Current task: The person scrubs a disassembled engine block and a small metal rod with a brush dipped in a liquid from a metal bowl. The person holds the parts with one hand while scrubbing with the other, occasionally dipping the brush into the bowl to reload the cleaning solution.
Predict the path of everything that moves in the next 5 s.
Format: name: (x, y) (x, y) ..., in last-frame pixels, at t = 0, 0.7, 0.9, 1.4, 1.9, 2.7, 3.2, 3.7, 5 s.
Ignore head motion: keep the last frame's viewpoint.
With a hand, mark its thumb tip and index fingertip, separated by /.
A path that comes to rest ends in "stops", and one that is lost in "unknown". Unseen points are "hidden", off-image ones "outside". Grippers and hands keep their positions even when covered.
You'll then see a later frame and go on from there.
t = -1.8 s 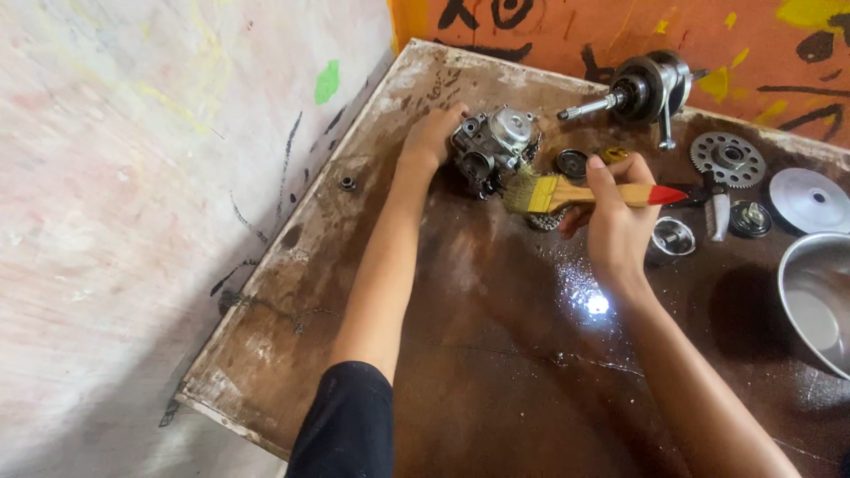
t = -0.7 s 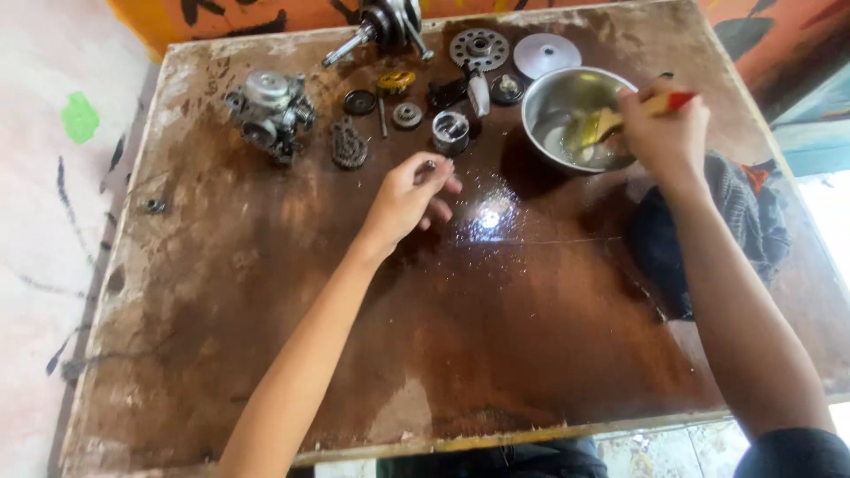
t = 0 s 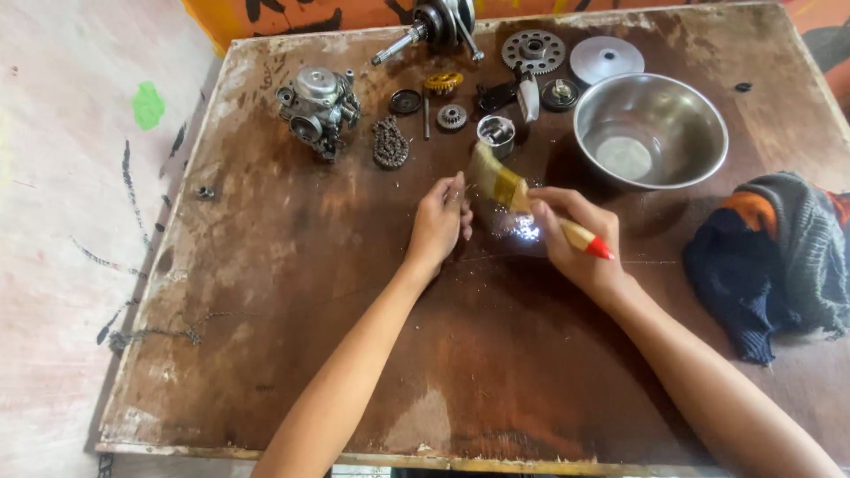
wooden paintbrush with red tip: (539, 210) (551, 205) (542, 222) (527, 211) (529, 225) (543, 208) (536, 213) stops
thin metal rod: (458, 190) (467, 164) (471, 166) (463, 167) (474, 162) (470, 172) (464, 176) hidden (466, 174)
left hand: (463, 184)/(473, 193) (451, 172)/(472, 188) (460, 176)/(474, 195) (462, 177)/(478, 175) (462, 189)/(469, 175) (467, 178)/(479, 202) (468, 183)/(470, 168) (468, 186)/(470, 160) (467, 181)/(467, 172)
right hand: (538, 213)/(536, 205) (545, 206)/(549, 208) (532, 223)/(539, 220) (523, 215)/(528, 197) (530, 221)/(527, 200) (547, 202)/(538, 185) (531, 209)/(529, 186) stops

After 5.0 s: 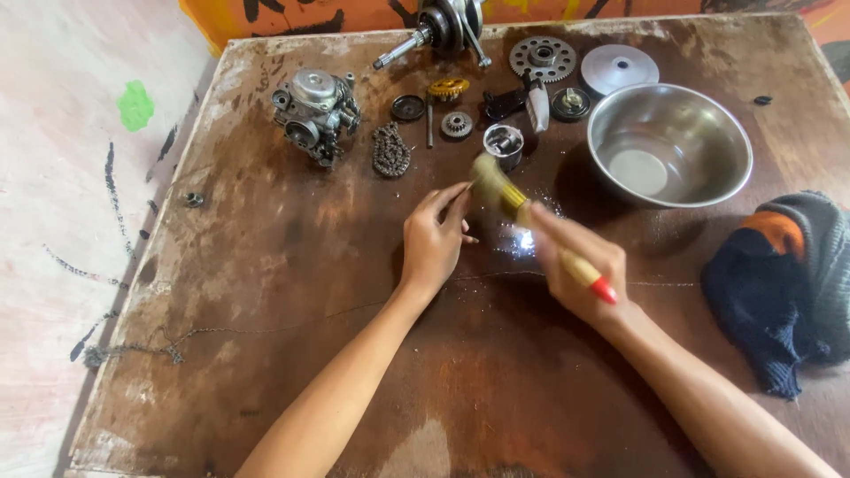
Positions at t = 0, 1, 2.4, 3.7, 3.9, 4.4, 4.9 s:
left hand: (469, 196)/(469, 185) (470, 199)/(472, 184) (443, 192)/(463, 213) (463, 203)/(470, 176) (467, 200)/(473, 176) (473, 205)/(472, 186) (461, 190)/(463, 184)

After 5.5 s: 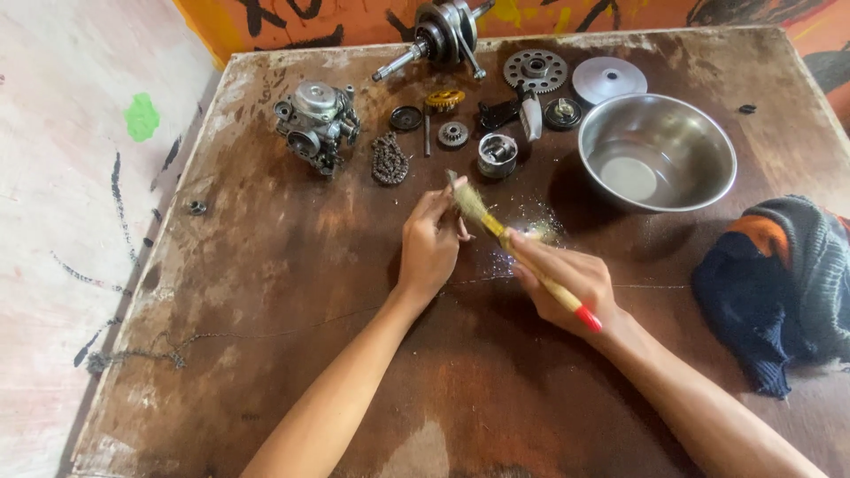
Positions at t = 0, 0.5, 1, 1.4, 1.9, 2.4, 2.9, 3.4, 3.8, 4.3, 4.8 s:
wooden paintbrush with red tip: (523, 255) (531, 240) (537, 248) (534, 247) (537, 246) (522, 264) (524, 255) (536, 241) (534, 248) (529, 252) (714, 150)
thin metal rod: (453, 183) (474, 166) (486, 181) (478, 184) (456, 190) (435, 181) (465, 180) (471, 192) (477, 187) stops
left hand: (457, 206)/(465, 186) (460, 204)/(470, 193) (470, 203)/(465, 194) (466, 204)/(464, 191) (445, 189)/(450, 186) (429, 182)/(440, 170) (462, 200)/(466, 195) (460, 207)/(471, 189) (461, 206)/(471, 195) (453, 206)/(465, 187) (460, 194)/(468, 200)
right hand: (527, 252)/(529, 224) (520, 251)/(521, 222) (526, 253)/(530, 222) (525, 252)/(529, 221) (528, 252)/(530, 225) (515, 274)/(511, 249) (520, 259)/(516, 237) (524, 253)/(523, 222) (529, 252)/(528, 225) (527, 255)/(525, 228) (706, 132)/(685, 134)

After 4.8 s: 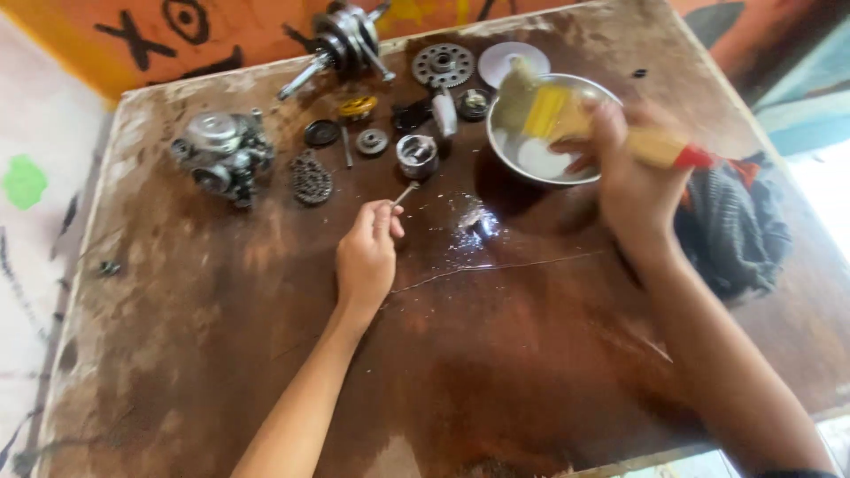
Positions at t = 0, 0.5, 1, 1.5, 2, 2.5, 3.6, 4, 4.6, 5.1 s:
wooden paintbrush with red tip: (604, 129) (582, 129) (446, 223) (441, 241) (437, 245) (444, 239) (433, 239) (447, 253) (446, 227) (450, 224)
thin metal rod: (404, 195) (403, 192) (391, 198) (395, 188) (396, 187) (384, 184) (369, 188) (383, 188) (382, 192) (388, 196)
left hand: (387, 206)/(398, 210) (388, 206)/(397, 213) (384, 221)/(398, 217) (386, 224)/(392, 207) (383, 223)/(386, 195) (375, 215)/(384, 198) (379, 215)/(378, 195) (383, 213)/(384, 201) (375, 208)/(385, 205) (388, 215)/(392, 205)
right hand: (594, 113)/(578, 116) (569, 120)/(566, 123) (446, 221)/(438, 206) (447, 232)/(439, 226) (442, 238)/(434, 228) (445, 234)/(436, 214) (435, 261)/(421, 250) (442, 256)/(437, 248) (445, 238)/(440, 231) (448, 234)/(443, 231)

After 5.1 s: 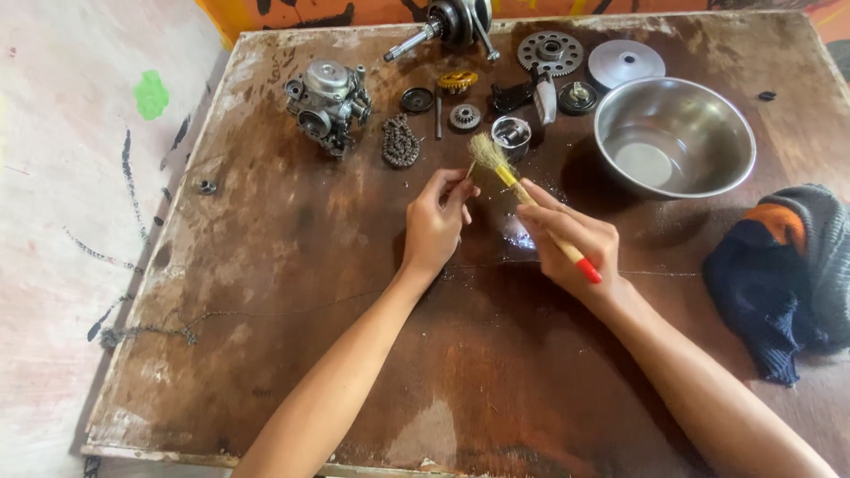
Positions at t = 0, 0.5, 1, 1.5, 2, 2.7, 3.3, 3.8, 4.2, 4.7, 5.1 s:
wooden paintbrush with red tip: (533, 207) (524, 217) (525, 219) (525, 212) (527, 215) (514, 231) (518, 224) (521, 215) (519, 224) stops
thin metal rod: (470, 170) (463, 173) (464, 180) (458, 166) (457, 166) (475, 161) (477, 160) (458, 177) (473, 158) (463, 172) (455, 183)
left hand: (467, 188)/(471, 180) (458, 181)/(465, 178) (456, 178)/(465, 169) (457, 182)/(464, 162) (458, 184)/(463, 156) (464, 189)/(467, 158) (454, 183)/(463, 173) (458, 187)/(466, 196) (467, 189)/(468, 173) (447, 187)/(461, 181) (444, 176)/(461, 193)
right hand: (528, 216)/(524, 212) (518, 230)/(519, 223) (514, 236)/(513, 227) (518, 231)/(516, 222) (518, 229)/(518, 228) (504, 253)/(502, 245) (517, 227)/(519, 222) (520, 221)/(520, 213) (512, 247)/(507, 243) (508, 247)/(506, 243) (518, 237)/(518, 230)

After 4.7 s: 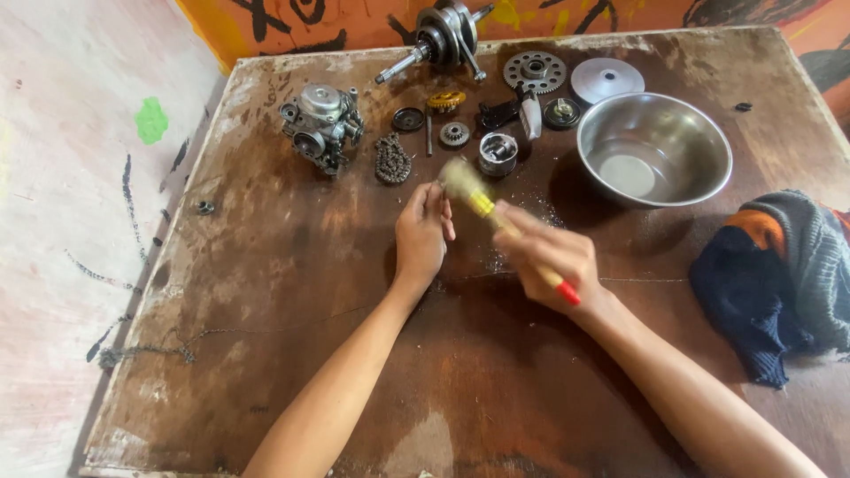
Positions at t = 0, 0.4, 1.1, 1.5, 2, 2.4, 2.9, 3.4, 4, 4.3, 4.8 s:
wooden paintbrush with red tip: (509, 231) (512, 236) (504, 249) (524, 208) (468, 190) (429, 198) (270, 221) (268, 222) (715, 135) (681, 149) (541, 219)
thin metal rod: (454, 182) (447, 193) (466, 198) (427, 169) (439, 181) (442, 169) stops
small dark metal bushing: (205, 207) (205, 207) (205, 207) (205, 207) (205, 207) (205, 207) (201, 219) (223, 206) (553, 194) (577, 195) hidden
left hand: (438, 198)/(452, 191) (434, 187)/(453, 203) (429, 179)/(449, 185) (422, 178)/(423, 171) (440, 199)/(435, 204) (382, 206)/(375, 204) (217, 218)/(190, 211) (249, 213)/(231, 192) (566, 188)/(571, 182) (585, 190)/(580, 183) (461, 179)/(483, 177)
right hand: (498, 255)/(496, 251) (508, 245)/(508, 238) (497, 262)/(498, 252) (515, 212)/(512, 199) (457, 187)/(460, 180) (424, 194)/(424, 191) (256, 207)/(262, 214) (255, 209)/(264, 211) (712, 104)/(717, 120) (675, 129)/(683, 142) (539, 222)/(541, 218)

